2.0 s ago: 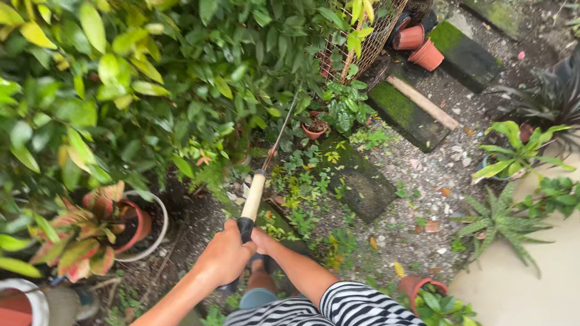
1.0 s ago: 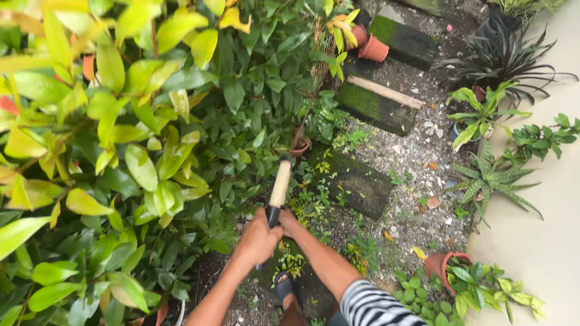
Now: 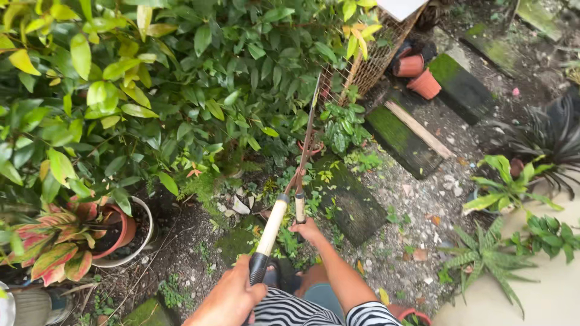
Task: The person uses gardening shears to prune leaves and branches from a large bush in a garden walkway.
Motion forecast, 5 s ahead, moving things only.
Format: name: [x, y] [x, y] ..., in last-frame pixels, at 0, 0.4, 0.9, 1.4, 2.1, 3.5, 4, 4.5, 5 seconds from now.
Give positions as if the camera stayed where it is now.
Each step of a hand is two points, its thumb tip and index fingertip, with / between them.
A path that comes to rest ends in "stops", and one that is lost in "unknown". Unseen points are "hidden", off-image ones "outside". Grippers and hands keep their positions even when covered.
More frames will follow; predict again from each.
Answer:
hedge shears with cream and black handles: [294, 188] [309, 154] [348, 138] [371, 124] [374, 108] [366, 74] [365, 87] [343, 22] [387, 117]
left hand: [263, 290]/[257, 273] [309, 247]/[295, 231] [436, 206]/[390, 198] [473, 151]/[448, 158] [472, 135]/[454, 145] [464, 104]/[444, 116] [461, 116]/[440, 123] [432, 57]/[411, 63] [468, 148]/[442, 155]
right hand: [286, 226]/[290, 222] [307, 188]/[311, 183] [351, 161]/[349, 156] [362, 155]/[360, 156] [375, 152]/[371, 147] [359, 120]/[355, 113] [358, 121]/[356, 122] [347, 105]/[346, 103] [375, 145]/[376, 148]

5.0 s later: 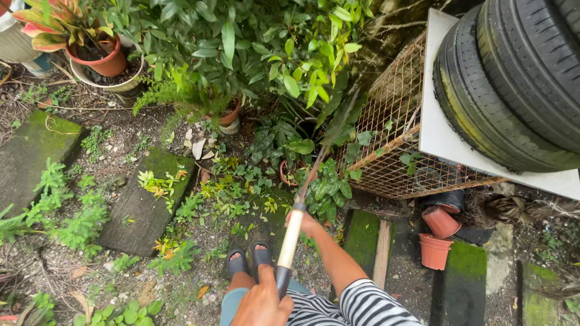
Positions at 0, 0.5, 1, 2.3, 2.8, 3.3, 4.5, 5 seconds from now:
hedge shears with cream and black handles: [301, 199] [297, 148] [298, 156] [323, 59] [331, 80] [342, 26] outside [346, 22]
left hand: [287, 293]/[268, 269] [301, 217]/[284, 209] [295, 238]/[278, 229] [327, 118]/[310, 115] [326, 135]/[310, 135] [335, 96]/[319, 90] outside [350, 65]/[341, 78]
right hand: [283, 215]/[283, 218] [281, 191]/[282, 193] [276, 197]/[279, 192] [303, 124]/[301, 125] [310, 138]/[308, 130] [307, 106]/[296, 109] [336, 32]/[335, 41] [322, 103]/[323, 100]

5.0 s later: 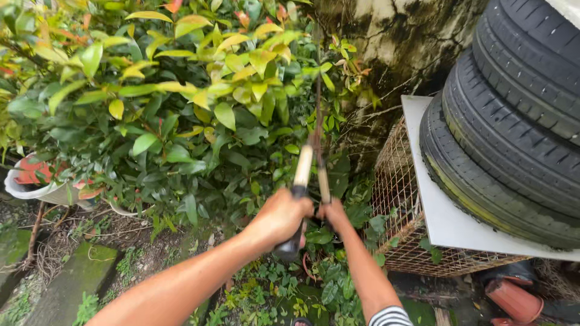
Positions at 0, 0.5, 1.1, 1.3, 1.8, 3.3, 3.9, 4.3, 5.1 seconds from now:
hedge shears with cream and black handles: [314, 148] [306, 150] [309, 132] [312, 116] [309, 159] [307, 183] [308, 175] [307, 168] [311, 164]
left hand: [311, 206]/[307, 216] [311, 187]/[309, 195] [318, 160]/[315, 167] [323, 144]/[317, 153] [311, 198]/[306, 207] [313, 221]/[306, 227] [315, 215]/[302, 218] [318, 199]/[310, 205] [318, 207]/[308, 208]
right hand: [318, 211]/[318, 207] [305, 210]/[305, 217] [313, 197]/[313, 196] [314, 174]/[310, 178] [310, 217]/[312, 217] [306, 237]/[304, 239] [298, 228]/[298, 229] [303, 216]/[301, 220] [312, 213]/[311, 215]

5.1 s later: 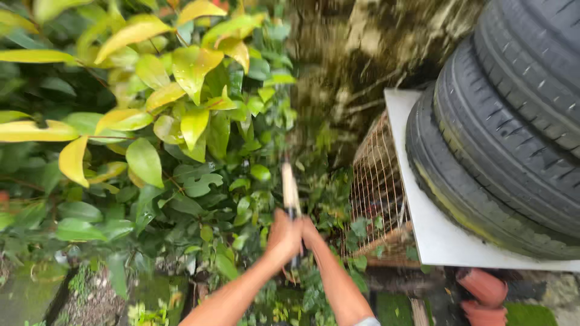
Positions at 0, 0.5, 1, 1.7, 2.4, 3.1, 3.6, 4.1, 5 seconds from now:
hedge shears with cream and black handles: [287, 168] [284, 235] [278, 204] [280, 204] [283, 195] [287, 247] [286, 297] [289, 325] [272, 314]
left hand: [298, 222]/[286, 223] outside/[275, 323] [288, 273]/[273, 270] [293, 269]/[286, 272] [290, 265]/[284, 269] outside/[271, 325] outside outside outside
right hand: [290, 221]/[289, 223] [276, 281]/[275, 279] [275, 263]/[275, 267] [286, 261]/[288, 273] [286, 251]/[286, 257] [280, 319]/outside outside outside outside

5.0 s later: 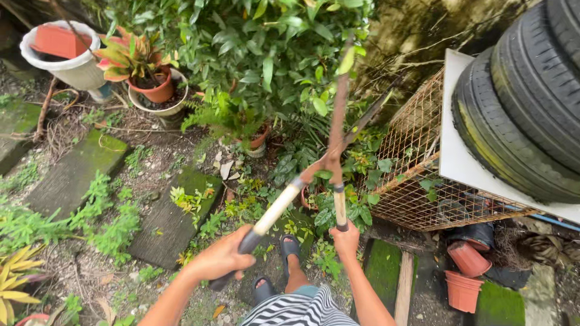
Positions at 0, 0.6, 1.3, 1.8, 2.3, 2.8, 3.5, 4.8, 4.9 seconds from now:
hedge shears with cream and black handles: [324, 168] [259, 200] [247, 137] [248, 137] [262, 138] [281, 124] [267, 174] [178, 92] [161, 77]
left hand: [252, 261]/[255, 239] [229, 302]/[226, 298] [178, 186]/[170, 192] [220, 177]/[214, 187] [220, 183]/[213, 189] [243, 160]/[238, 165] [197, 252]/[188, 258] [151, 148]/[146, 163] [154, 129]/[148, 137]
right hand: [332, 231]/[337, 231] [317, 261]/[322, 252] [349, 193]/[339, 191] [326, 186]/[321, 188] [357, 196]/[347, 198] [365, 168]/[354, 172] [378, 248]/[365, 239] [284, 148]/[271, 149] [264, 133]/[252, 135]

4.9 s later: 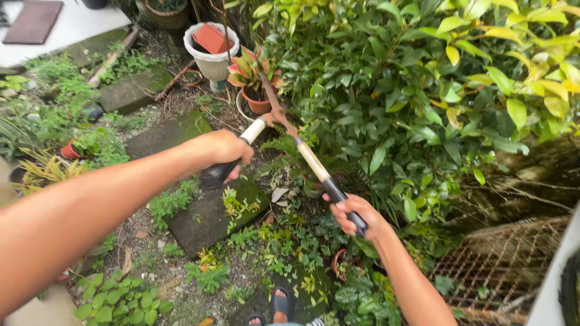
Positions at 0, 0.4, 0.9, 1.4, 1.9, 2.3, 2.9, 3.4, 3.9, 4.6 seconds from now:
hedge shears with cream and black handles: [278, 120] [272, 103] [240, 140] [226, 84] [211, 86] [199, 102] [237, 53] [224, 45] [241, 51] [242, 41]
left hand: [250, 159]/[242, 163] [260, 156]/[249, 161] [181, 209]/[169, 205] [181, 157]/[192, 152] [149, 75]/[171, 94] [122, 86]/[122, 93] [189, 53]/[192, 51] [180, 49]/[187, 50] [168, 50]/[163, 61] [173, 35]/[169, 50]
right hand: [341, 205]/[327, 199] [309, 186]/[303, 178] [282, 223]/[282, 218] [178, 138]/[173, 134] [198, 141]/[198, 141] [198, 145]/[201, 147] [219, 99]/[213, 100] [186, 94]/[191, 89] [214, 118]/[212, 118] [218, 113]/[218, 109]

